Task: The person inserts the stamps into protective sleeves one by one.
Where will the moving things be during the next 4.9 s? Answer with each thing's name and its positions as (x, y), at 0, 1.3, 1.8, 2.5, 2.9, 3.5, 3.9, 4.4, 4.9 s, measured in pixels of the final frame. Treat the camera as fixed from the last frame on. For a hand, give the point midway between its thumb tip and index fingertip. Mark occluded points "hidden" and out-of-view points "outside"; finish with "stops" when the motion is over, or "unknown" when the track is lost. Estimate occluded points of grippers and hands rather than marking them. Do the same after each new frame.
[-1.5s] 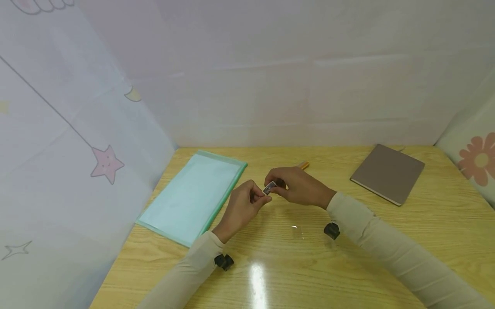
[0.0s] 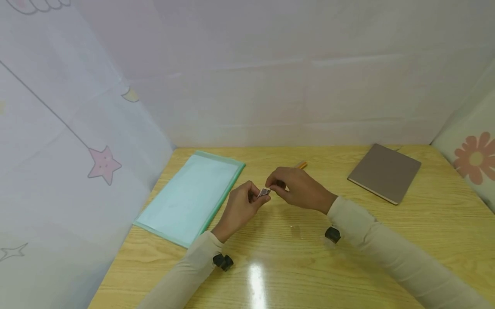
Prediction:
dark blue stamp: (265, 192) (264, 193) (265, 193) (268, 195) (269, 213) stops
clear plastic stamp sleeve: (265, 193) (264, 193) (265, 193) (268, 197) (269, 214) stops
left hand: (259, 198) (259, 197) (260, 197) (258, 198) (255, 219) (263, 219) (285, 228) (286, 232) (286, 233)
right hand: (263, 188) (263, 192) (266, 191) (265, 190) (264, 203) (291, 185) (291, 187) stops

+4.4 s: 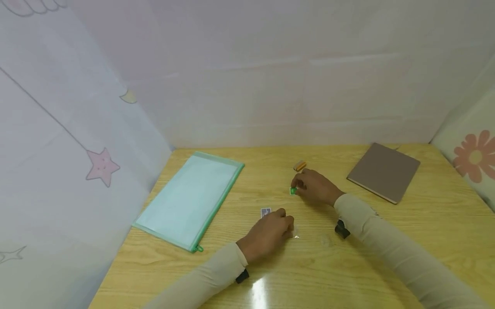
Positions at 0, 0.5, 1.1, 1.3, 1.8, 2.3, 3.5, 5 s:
green stamp: (293, 191) (293, 191) (294, 191) (294, 190) (294, 187) (294, 182) (283, 189) (283, 192)
clear plastic stamp sleeve: (295, 232) (295, 231) (288, 223) (285, 222) (283, 218) (280, 211) (277, 199) (278, 198)
left hand: (285, 232) (285, 233) (282, 221) (280, 218) (278, 215) (275, 210) (271, 202) (272, 200)

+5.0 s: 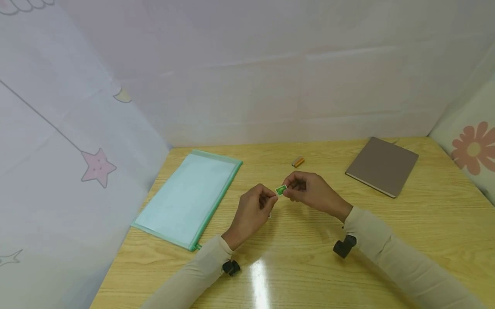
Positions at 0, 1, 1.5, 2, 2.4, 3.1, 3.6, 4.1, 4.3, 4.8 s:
green stamp: (282, 190) (282, 192) (279, 194) (280, 196) (291, 201) (291, 209) stops
clear plastic stamp sleeve: (277, 196) (279, 196) (279, 194) (280, 196) (291, 202) (291, 209) stops
left hand: (270, 198) (271, 199) (271, 199) (273, 200) (272, 205) (294, 232) (316, 253) (312, 247) (310, 239) (299, 230)
right hand: (278, 191) (278, 193) (276, 191) (276, 194) (284, 195) (307, 184) (311, 185) stops

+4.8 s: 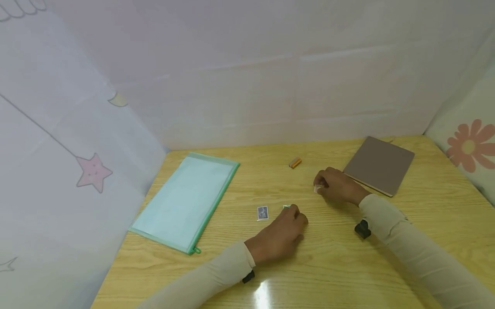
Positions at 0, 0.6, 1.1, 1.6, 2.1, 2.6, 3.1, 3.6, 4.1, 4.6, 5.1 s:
pale orange stamp: (317, 188) (318, 188) (316, 190) (305, 182) (294, 187) (289, 197) (293, 194) (292, 194) (292, 196) stops
clear plastic stamp sleeve: hidden hidden (303, 223) (296, 211) (294, 208) (289, 201) stops
left hand: (297, 232) (294, 234) (298, 222) (291, 209) (288, 209) (283, 207) stops
right hand: (310, 188) (310, 188) (309, 189) (299, 183) (291, 186) (287, 196) (291, 192) (289, 193) (288, 195) stops

